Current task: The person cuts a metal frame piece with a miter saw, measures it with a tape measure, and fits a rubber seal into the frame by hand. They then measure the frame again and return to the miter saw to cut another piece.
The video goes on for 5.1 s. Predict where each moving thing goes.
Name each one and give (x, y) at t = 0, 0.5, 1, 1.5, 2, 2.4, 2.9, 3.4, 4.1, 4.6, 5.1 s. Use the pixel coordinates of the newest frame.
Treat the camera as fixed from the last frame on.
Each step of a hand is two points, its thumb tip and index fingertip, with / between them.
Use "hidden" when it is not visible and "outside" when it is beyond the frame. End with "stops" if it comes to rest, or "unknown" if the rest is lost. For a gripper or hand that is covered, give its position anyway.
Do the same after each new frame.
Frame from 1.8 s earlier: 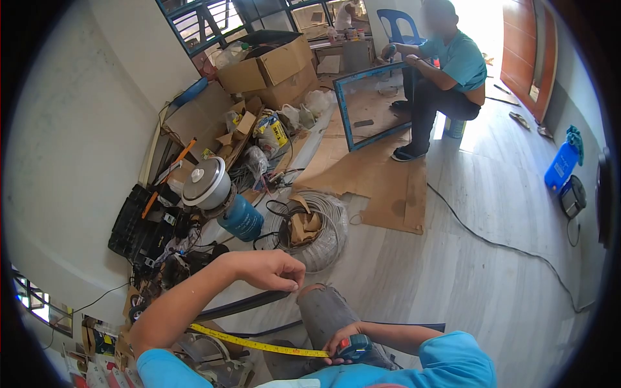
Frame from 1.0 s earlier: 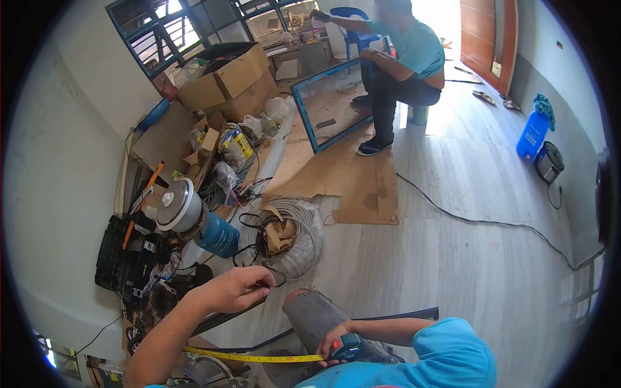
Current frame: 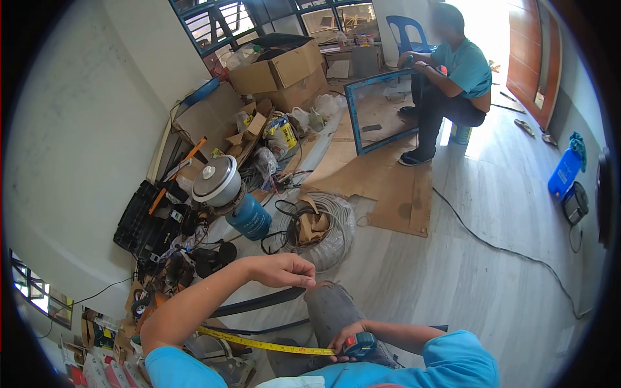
black three-sided metal frame: (247, 306) (250, 305) (251, 303) (253, 303) (255, 304) (255, 307) (202, 311) (207, 314) (206, 312) (217, 311) (215, 311)
left hand: (313, 286)/(305, 286) (307, 287)/(306, 288) (310, 287)/(303, 289) (306, 287)/(304, 291) (306, 295)/(303, 296) (307, 295)/(302, 296) (304, 295)/(303, 290) (303, 303)/(302, 295) stops

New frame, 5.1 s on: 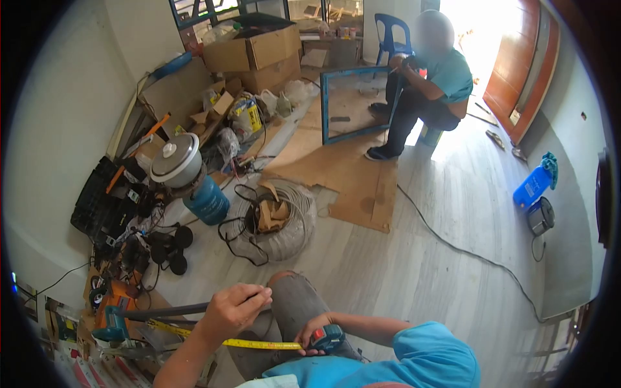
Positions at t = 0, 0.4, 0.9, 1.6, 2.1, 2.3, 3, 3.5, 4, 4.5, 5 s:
teal tape measure with yellow blade: (327, 338) (326, 338) (326, 338) (325, 337) (371, 330) (397, 321) hidden hidden hidden hidden hidden
black three-sided metal frame: (175, 311) (173, 311) (178, 311) (158, 318) (215, 305) (212, 312) (153, 333) (204, 335) (217, 357) stops
left hand: (267, 302)/(269, 294) (266, 299)/(269, 290) (268, 301)/(270, 296) (272, 309)/(273, 306) (269, 285)/(267, 292) (270, 295)/(271, 296) (273, 310)/(267, 318) (266, 311)/(264, 313) (278, 313)/(273, 317) (272, 293)/(283, 310) (268, 333)/(263, 308)
right hand: (304, 348)/(304, 355) (303, 348)/(303, 356) (304, 345)/(304, 353) (304, 347)/(304, 355) (342, 339)/(339, 345) (371, 331)/(368, 337) (372, 313)/(368, 319) (363, 323)/(364, 324) (319, 275)/(318, 271) (267, 323)/(267, 320) (278, 295)/(283, 302)

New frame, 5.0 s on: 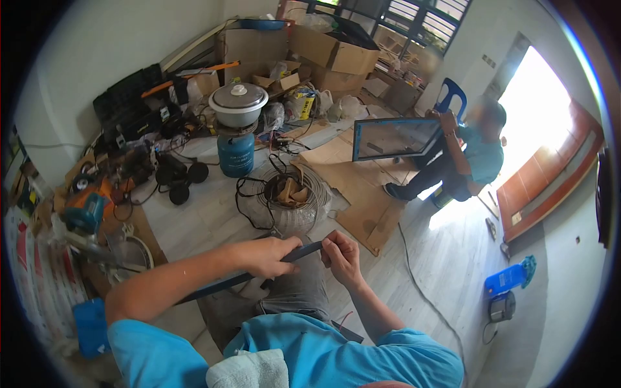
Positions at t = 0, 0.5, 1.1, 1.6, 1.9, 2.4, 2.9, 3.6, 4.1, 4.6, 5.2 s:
black three-sided metal frame: (225, 284) (240, 271) (235, 267) (224, 262) (226, 258) (239, 255) (252, 252) (265, 249) (268, 248) stops
left hand: (299, 271)/(296, 250) (312, 250)/(312, 235) (304, 253)/(304, 238) (291, 245)/(291, 232) (298, 246)/(296, 234) (312, 248)/(307, 238) (317, 252)/(313, 246) (325, 250)/(319, 246) (329, 250)/(322, 245) stops
right hand: (326, 240)/(324, 248) (327, 237)/(334, 230) (326, 226)/(327, 232) (316, 220)/(317, 224) (325, 217)/(327, 224) (340, 220)/(339, 226) (352, 227)/(346, 232) (350, 239)/(353, 235) (357, 229)/(350, 233) (355, 232)/(351, 232) (354, 237)/(350, 238)

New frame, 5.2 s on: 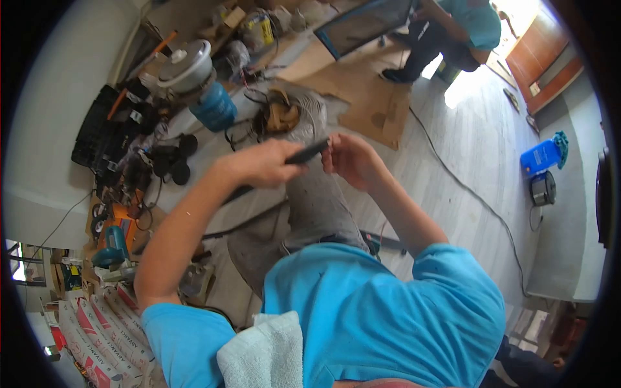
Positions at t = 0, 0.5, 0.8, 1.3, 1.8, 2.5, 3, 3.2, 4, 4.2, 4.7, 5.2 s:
black three-sided metal frame: (237, 194) (239, 195) (242, 197) (244, 200) (155, 233) (160, 229) (208, 184) (188, 200) (202, 184) (219, 174) (238, 164) (231, 168)
straight black metal frame piece: (384, 241) (384, 241) (384, 241) (384, 241) (384, 241) (384, 241) (384, 241) (384, 241) (384, 241) (384, 241) (355, 220) (363, 205)
left hand: (304, 172)/(301, 166) (307, 173)/(309, 163) (310, 179)/(316, 167) (307, 187)/(316, 173) (307, 179)/(302, 168) (303, 173)/(306, 162) (175, 213)/(164, 196) (165, 224)/(147, 213) (168, 163)/(155, 154) (181, 147)/(169, 137) (211, 135)/(197, 122) (198, 137)/(184, 127)
right hand: (334, 144)/(331, 147) (336, 144)/(334, 145) (339, 149)/(335, 151) (343, 154)/(336, 158) (334, 157)/(340, 161) (336, 147)/(338, 151) (330, 135)/(326, 140) (316, 173)/(316, 178) (388, 150)/(380, 151) (376, 211)/(376, 210) (347, 235)/(347, 224) (359, 217)/(362, 204)

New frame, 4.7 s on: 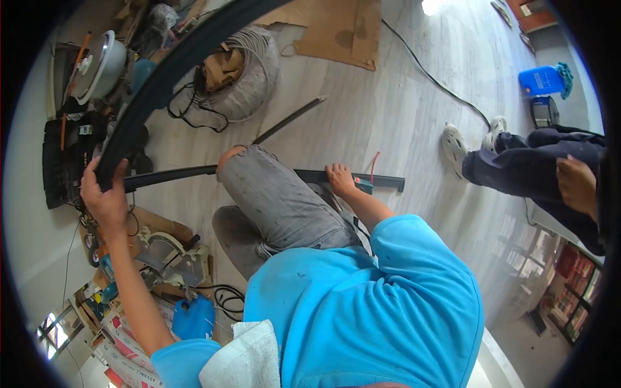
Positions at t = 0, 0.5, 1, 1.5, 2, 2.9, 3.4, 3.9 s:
black three-sided metal frame: (165, 176) (162, 180) (227, 106) (329, 138) (368, 170) hidden hidden hidden
straight black metal frame piece: (335, 178) (342, 154) (330, 151) (330, 151) hidden hidden hidden hidden
black three-sided metal frame: hidden hidden hidden hidden hidden (391, 308) (400, 286) (407, 300)
left hand: (120, 163)/(100, 158) (111, 170)/(93, 168) (154, 61)/(146, 65) (232, 106)/(218, 96) (238, 281)/(239, 283) (357, 293)/(366, 303) (375, 273)/(396, 273) (388, 285)/(393, 280)
right hand: (332, 181)/(330, 168) (342, 162)/(342, 145) (286, 123)/(282, 88) (368, 172)/(372, 161) (356, 162)/(356, 154) (215, 179)/(216, 181) outside outside

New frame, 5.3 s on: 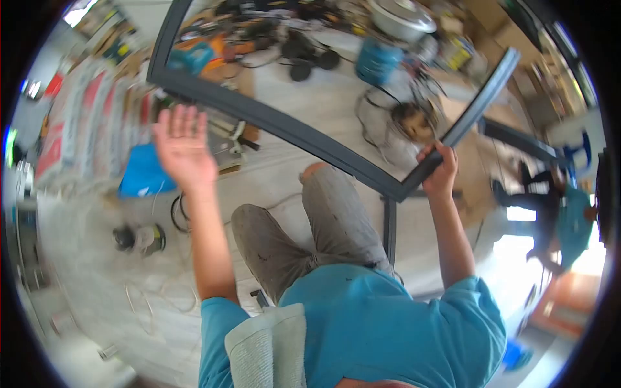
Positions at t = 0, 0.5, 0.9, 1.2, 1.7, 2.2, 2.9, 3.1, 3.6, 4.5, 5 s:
teal tape measure with yellow blade: (376, 277) (376, 277) (376, 277) (376, 272) (465, 259) (455, 253) (499, 246) (500, 242) (506, 250) (522, 270) (521, 268)
black three-sided metal frame: (277, 121) (362, 168) (298, 51) (325, 83) (425, 207) (420, 239) (358, 177) (366, 179) (352, 162) (267, 139) (262, 135)
left hand: (155, 127)/(167, 110) (218, 35)/(233, 39) unknown
right hand: (439, 143)/(435, 142) (474, 211)/(473, 206) (394, 250)/(400, 255) (365, 271)/(383, 275) (440, 286)/(449, 216) (439, 237)/(434, 213) (486, 194)/(486, 189) (482, 190)/(482, 190) (495, 202)/(497, 201) (507, 237)/(505, 243) (507, 234)/(505, 242)

